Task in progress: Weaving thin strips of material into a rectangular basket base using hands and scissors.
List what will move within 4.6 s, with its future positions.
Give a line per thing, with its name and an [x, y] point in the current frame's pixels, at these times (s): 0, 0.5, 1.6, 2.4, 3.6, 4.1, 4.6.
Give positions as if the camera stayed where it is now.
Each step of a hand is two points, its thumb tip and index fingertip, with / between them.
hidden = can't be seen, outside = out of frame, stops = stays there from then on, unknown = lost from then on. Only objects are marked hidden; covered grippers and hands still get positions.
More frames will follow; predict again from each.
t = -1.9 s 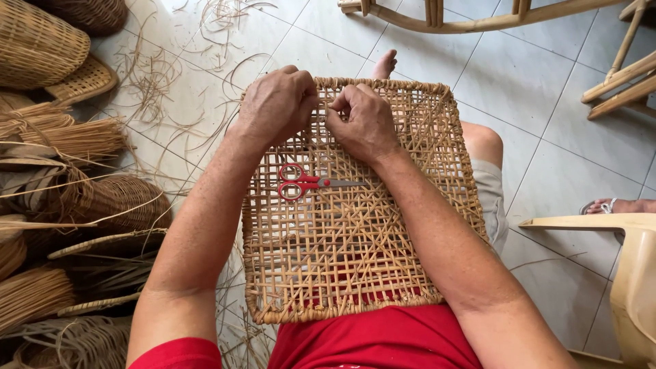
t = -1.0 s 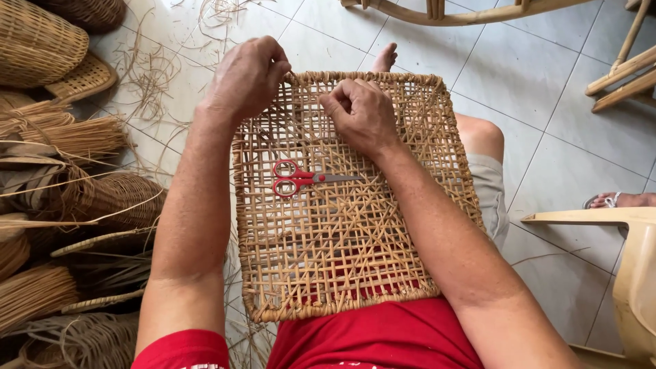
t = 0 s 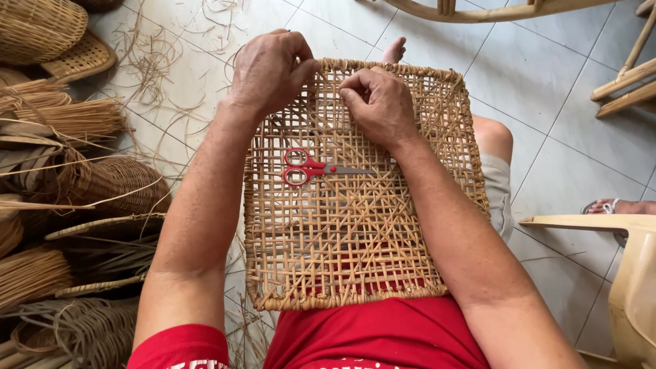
thin rattan strip: [320, 72] [322, 76] [251, 42] [253, 40] [248, 41] [254, 37] [267, 27]
left hand: [319, 63]/[306, 66] [319, 66]/[305, 68] [323, 64]/[308, 67] [326, 64]/[311, 59] [324, 65]/[300, 66] [323, 58]/[302, 65] [238, 6]/[229, 6]
right hand: [344, 90]/[347, 93] [343, 98]/[339, 97] [339, 120]/[341, 98] [359, 109]/[345, 89] [364, 115]/[359, 93] [363, 120]/[344, 88] [363, 127]/[347, 92]

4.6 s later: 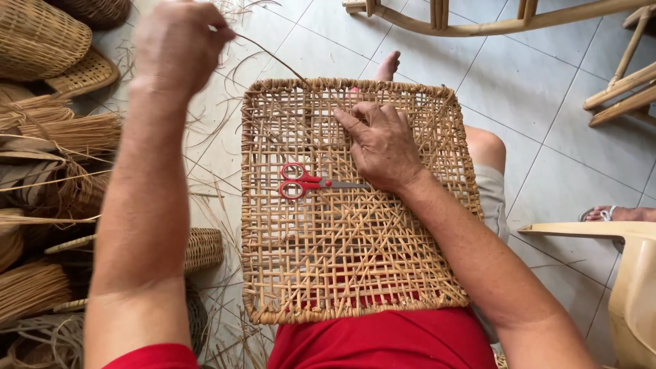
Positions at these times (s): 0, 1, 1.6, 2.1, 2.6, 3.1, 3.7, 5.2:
rectangular woven rattan panel: [359, 200] [337, 205] [337, 205] [337, 205] [337, 205] [348, 199] [354, 200] [357, 201]
thin rattan strip: [261, 49] [268, 40] [364, 81] [372, 89] [436, 67] [443, 61] [348, 143] [351, 112]
left hand: [234, 31]/[226, 30] [217, 34]/[215, 38] [332, 81]/[325, 73] [303, 71]/[332, 80] [308, 99]/[317, 70] [313, 85]/[320, 75] [323, 145]/[326, 109] [318, 71]/[335, 54]
right hand: [355, 143]/[338, 109] [317, 78]/[306, 78] [338, 90]/[342, 75] [350, 97]/[354, 72] [394, 67]/[397, 49] [405, 57]/[409, 45] [343, 96]/[339, 96] [337, 100]/[341, 103]

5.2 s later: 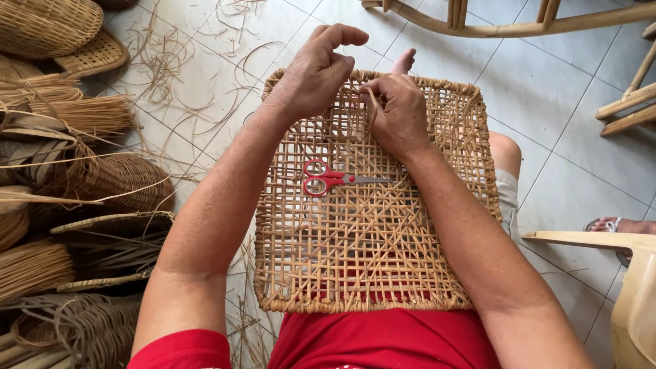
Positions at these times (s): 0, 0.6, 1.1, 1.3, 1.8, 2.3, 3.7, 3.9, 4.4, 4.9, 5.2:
thin rattan strip: [373, 103] [346, 103] [347, 89] [370, 97] [351, 84] [370, 70] [352, 52] [349, 53] outside [290, 98] [265, 73]
left hand: [345, 57]/[363, 40] [318, 63]/[321, 44] [324, 72]/[315, 76] [305, 66]/[299, 69] [339, 88]/[339, 91] [360, 92]/[351, 81] [327, 99]/[317, 74] [333, 80]/[327, 82] outside [320, 72]/[311, 65] [297, 56]/[288, 63]
right hand: [360, 89]/[363, 93] [344, 88]/[343, 90] [345, 89]/[345, 84] [348, 85]/[344, 87] [345, 84]/[341, 82] [359, 86]/[346, 77] [339, 82]/[337, 77] [339, 84]/[336, 78] [351, 84]/[343, 82] [343, 97]/[343, 70] [346, 97]/[343, 69]

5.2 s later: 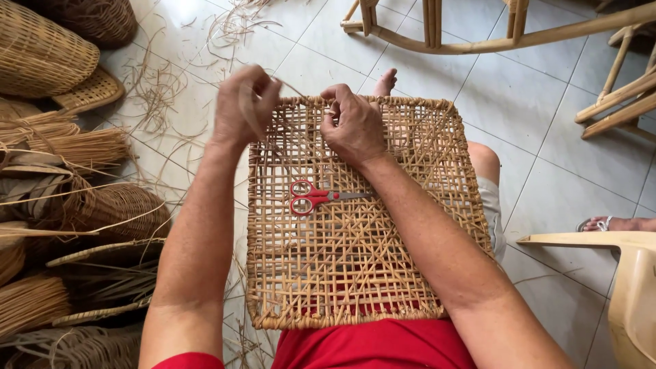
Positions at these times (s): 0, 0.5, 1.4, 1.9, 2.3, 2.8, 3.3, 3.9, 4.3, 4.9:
thin rattan strip: [251, 103] [283, 113] [310, 85] [286, 108] [281, 116] [282, 111] [268, 121] [287, 115] [275, 112] [277, 115]
left hand: [280, 86]/[272, 92] [305, 94]/[297, 100] [311, 92]/[305, 94] [318, 96]/[311, 99] [317, 95]/[308, 102] [313, 89]/[305, 96] [316, 97]/[309, 102] stops
right hand: [326, 120]/[321, 96] [328, 122]/[324, 99] [343, 117]/[335, 122] [340, 124]/[332, 123] [345, 119]/[333, 118] [345, 121]/[334, 119] [330, 111]/[335, 122] [333, 111]/[339, 120] [360, 103]/[350, 101] [327, 120]/[340, 96]

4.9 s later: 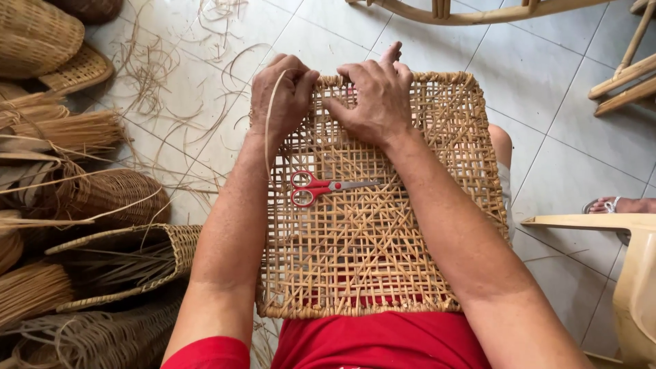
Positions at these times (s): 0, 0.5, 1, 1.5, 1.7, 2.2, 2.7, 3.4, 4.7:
rectangular woven rattan panel: [379, 196] [379, 196] [377, 198] [374, 199] [371, 200] [375, 197] [395, 163] [372, 139] [386, 150]
red-handled scissors: [325, 187] [325, 187] [325, 187] [325, 187] [325, 187] [325, 187] [325, 187] [325, 187] outside
thin rattan strip: [272, 97] [280, 99] [279, 95] [287, 83] [263, 83] [225, 89] outside [202, 26] [165, 33]
left hand: [315, 73]/[307, 82] [317, 72]/[307, 80] [318, 72]/[310, 80] [311, 67]/[303, 73] [300, 62]/[292, 74] [269, 70]/[270, 82] outside/[233, 7] [249, 0]/[249, 18] outside/[248, 10]
right hand: [325, 102]/[339, 74] [329, 98]/[343, 76] [323, 92]/[344, 77] [343, 87]/[340, 78] [356, 87]/[342, 70] [453, 93]/[480, 65] [584, 62]/[614, 28] [431, 169]/[417, 144] outside

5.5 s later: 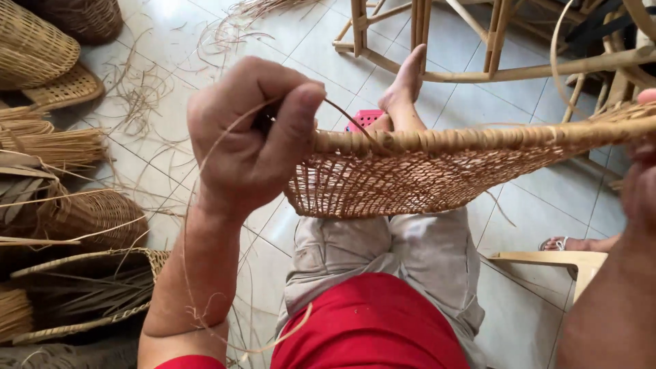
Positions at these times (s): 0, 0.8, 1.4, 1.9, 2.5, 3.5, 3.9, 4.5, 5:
rectangular woven rattan panel: [410, 169] [421, 165] [409, 165] [408, 161] [393, 169] [401, 176] [394, 161] [452, 292] [440, 300]
red-handled scissors: hidden outside outside [571, 132] [432, 138] [441, 139] [497, 125] [546, 215] [575, 268]
thin rattan strip: [220, 138] [218, 104] [352, 73] [356, 74] [359, 76] [245, 115] hidden hidden hidden
left hand: [317, 94]/[312, 106] [352, 39]/[342, 67] [347, 34]/[346, 66] [345, 43]/[332, 72] [343, 54]/[337, 74] [337, 151]/[329, 158] [329, 158]/[323, 163] [334, 223]/[329, 227] [326, 234]/[325, 233]
right hand: outside/[645, 109] outside/[633, 110] outside/[623, 114] unknown

